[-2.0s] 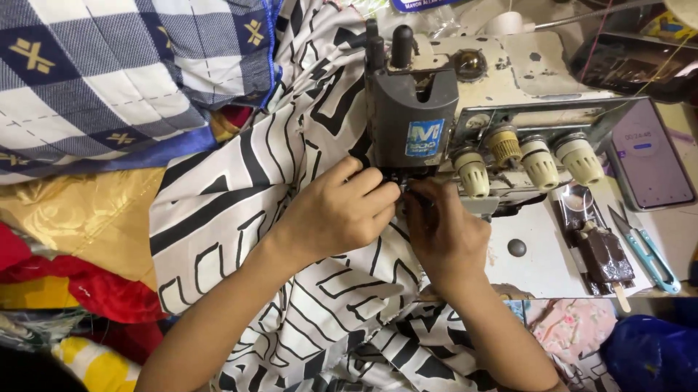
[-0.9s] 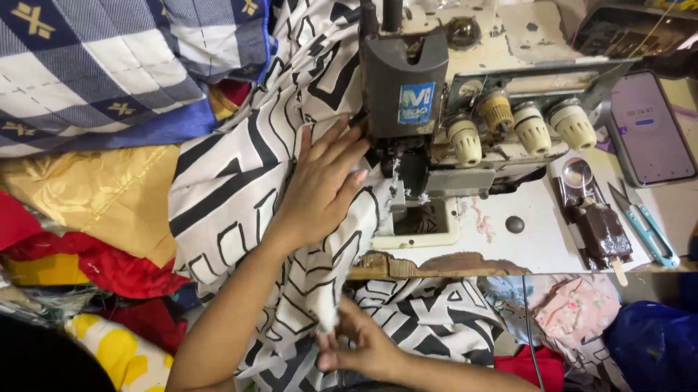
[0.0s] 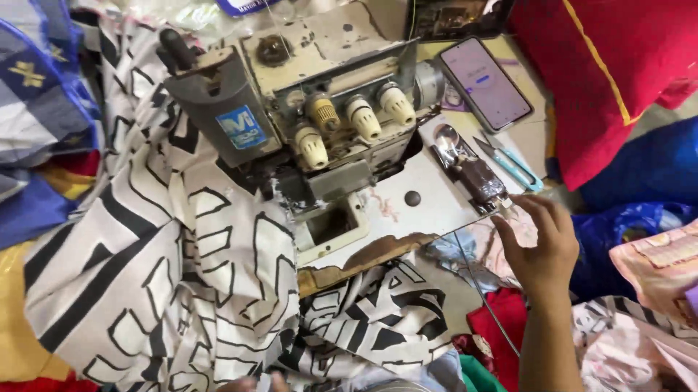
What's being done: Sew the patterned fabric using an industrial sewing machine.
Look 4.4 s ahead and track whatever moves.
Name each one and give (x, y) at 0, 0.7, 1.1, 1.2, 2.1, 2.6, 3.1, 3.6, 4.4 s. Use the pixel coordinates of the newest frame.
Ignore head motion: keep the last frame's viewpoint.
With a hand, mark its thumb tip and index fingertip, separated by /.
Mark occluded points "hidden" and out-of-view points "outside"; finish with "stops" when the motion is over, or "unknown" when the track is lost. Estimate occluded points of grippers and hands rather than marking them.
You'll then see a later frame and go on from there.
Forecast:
black and white patterned fabric: (191, 256) (186, 233) (186, 233) (186, 233) (186, 233) (186, 233) (186, 233) (186, 233) (160, 255)
chocolate-coated ice cream bar: (480, 181) (493, 183) (552, 300) (535, 340) (534, 355) (534, 362) (462, 173) (457, 166) (463, 150)
left hand: (305, 381)/(297, 369) (427, 203)/(440, 162) (433, 203)/(451, 151) (433, 204)/(452, 151) (431, 201)/(458, 149) (429, 199)/(456, 148) (430, 189)/(451, 144) (423, 200)/(443, 170) (227, 352)/(200, 368)
right hand: (494, 214)/(510, 200) (540, 205)/(528, 207) (624, 277)/(621, 272) (626, 309)/(608, 299) outside/(668, 362) (629, 307)/(620, 315) (531, 175)/(529, 183) (507, 190)/(499, 184) (243, 354)/(238, 355)

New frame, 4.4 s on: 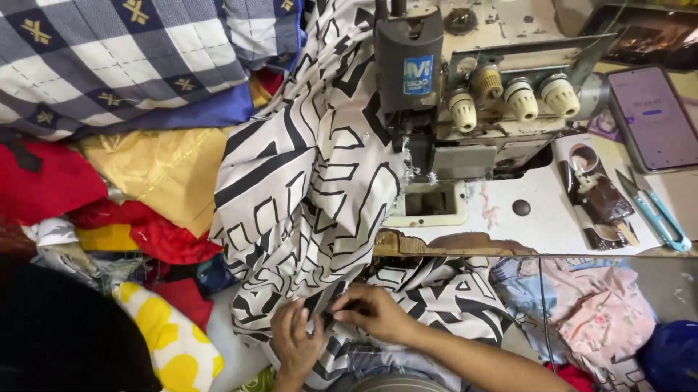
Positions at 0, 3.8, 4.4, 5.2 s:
black and white patterned fabric: (311, 207) (420, 166) (409, 256) (406, 237)
left hand: (315, 309)/(300, 312) (389, 89)/(393, 74) (436, 163)/(449, 119) (471, 175)/(482, 150)
right hand: (339, 317)/(335, 316) (555, 319)/(533, 266) (520, 260)/(515, 244) (490, 304)/(495, 305)

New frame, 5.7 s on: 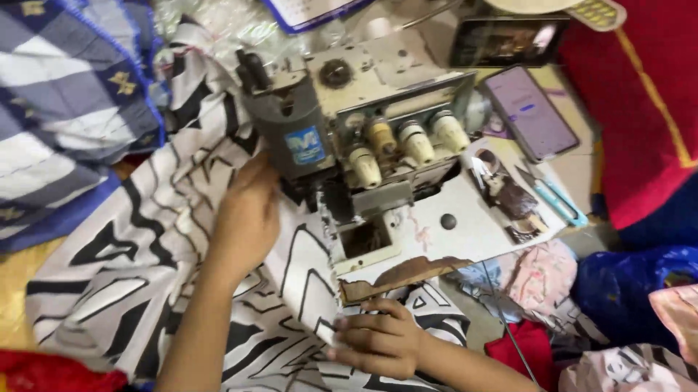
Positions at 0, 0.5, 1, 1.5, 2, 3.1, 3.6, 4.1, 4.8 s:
black and white patterned fabric: (224, 283) (230, 279) (230, 265) (231, 254) (200, 252) (200, 253) (206, 266) (221, 261) (232, 242)
left hand: (268, 190)/(284, 164) (279, 185)/(295, 167) (270, 160)/(286, 134) (266, 143)/(274, 116) (300, 192)/(294, 202) (273, 206)/(257, 213) (269, 182)/(279, 159) (273, 157)/(279, 123) (275, 115)/(281, 86)
right hand: (340, 350)/(334, 351) (341, 353)/(336, 351) (342, 320)/(336, 317) (335, 298)/(334, 293) (333, 314)/(330, 308) (337, 344)/(334, 336) (329, 343)/(329, 339) (333, 316)/(335, 314) (326, 278)/(328, 276)

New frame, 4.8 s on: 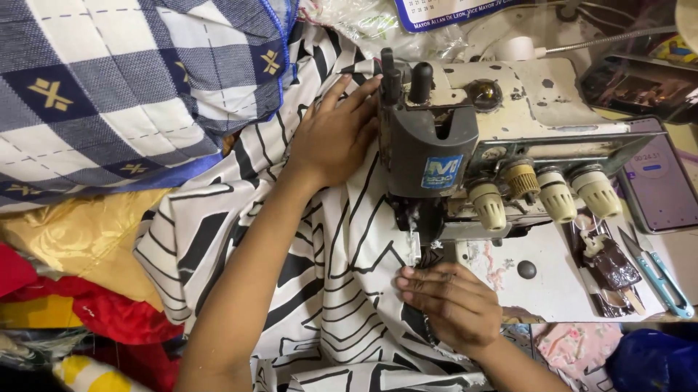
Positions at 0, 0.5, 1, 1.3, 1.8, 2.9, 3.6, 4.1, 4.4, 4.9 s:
black and white patterned fabric: (311, 240) (309, 238) (304, 240) (309, 248) (321, 238) (314, 240) (307, 247) (310, 256) stops
left hand: (381, 118)/(390, 86) (359, 111)/(369, 70) (377, 163)/(387, 140) (380, 156)/(391, 127) (388, 132)/(398, 101) (396, 386)/(393, 344) (377, 187)/(382, 161) (385, 173)/(396, 148) (385, 174)/(395, 145) (379, 174)/(393, 148)
right hand: (400, 302)/(403, 300) (398, 318)/(400, 310) (405, 345)/(404, 340) (416, 336)/(409, 330) (421, 317)/(413, 309) (433, 360)/(418, 352) (415, 369)/(414, 365) (420, 361)/(400, 352) (421, 338)/(407, 341) (425, 217)/(410, 213)

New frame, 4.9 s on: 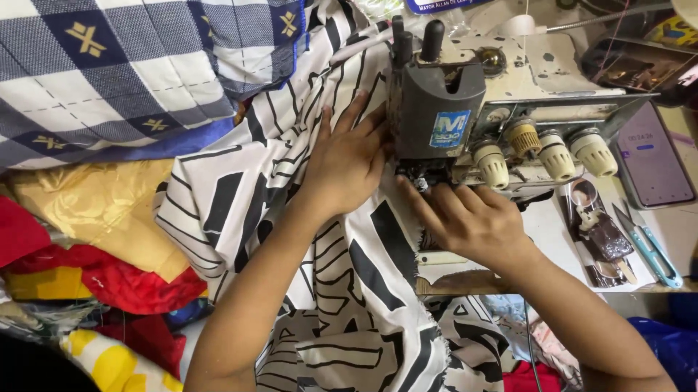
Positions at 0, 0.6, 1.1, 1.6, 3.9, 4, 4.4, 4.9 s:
black and white patterned fabric: (311, 234) (305, 232) (321, 227) (329, 204) stops
chocolate-coated ice cream bar: (605, 236) (605, 236) (605, 236) (632, 245) hidden hidden outside outside
left hand: (383, 148)/(397, 123) (387, 148)/(399, 121) (394, 158)/(407, 130) (523, 319)/(521, 299) (590, 379)/outside (594, 375)/outside (606, 322)/(665, 352) (583, 198)/(668, 200)
right hand: (429, 187)/(415, 184) (440, 223)/(441, 219) (510, 264)/(499, 258) (661, 278)/(667, 275) unknown

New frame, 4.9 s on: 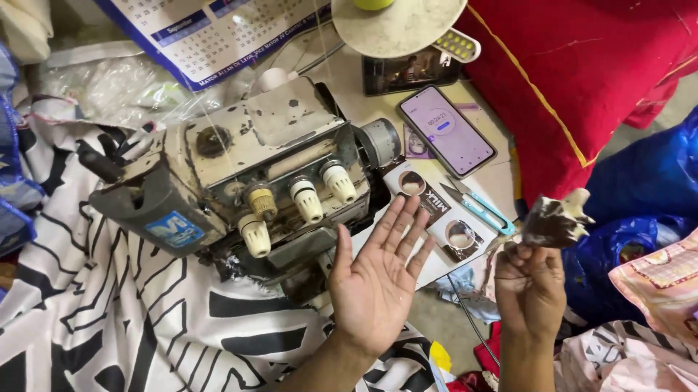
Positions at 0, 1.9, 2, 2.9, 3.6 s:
chocolate-coated ice cream bar: (556, 221) (528, 218) (524, 229) (499, 171) (514, 164)
right hand: (537, 251)/(539, 247) (505, 255)/(509, 248) (500, 258)/(508, 254) (517, 178)/(524, 187) (523, 179)/(530, 186)

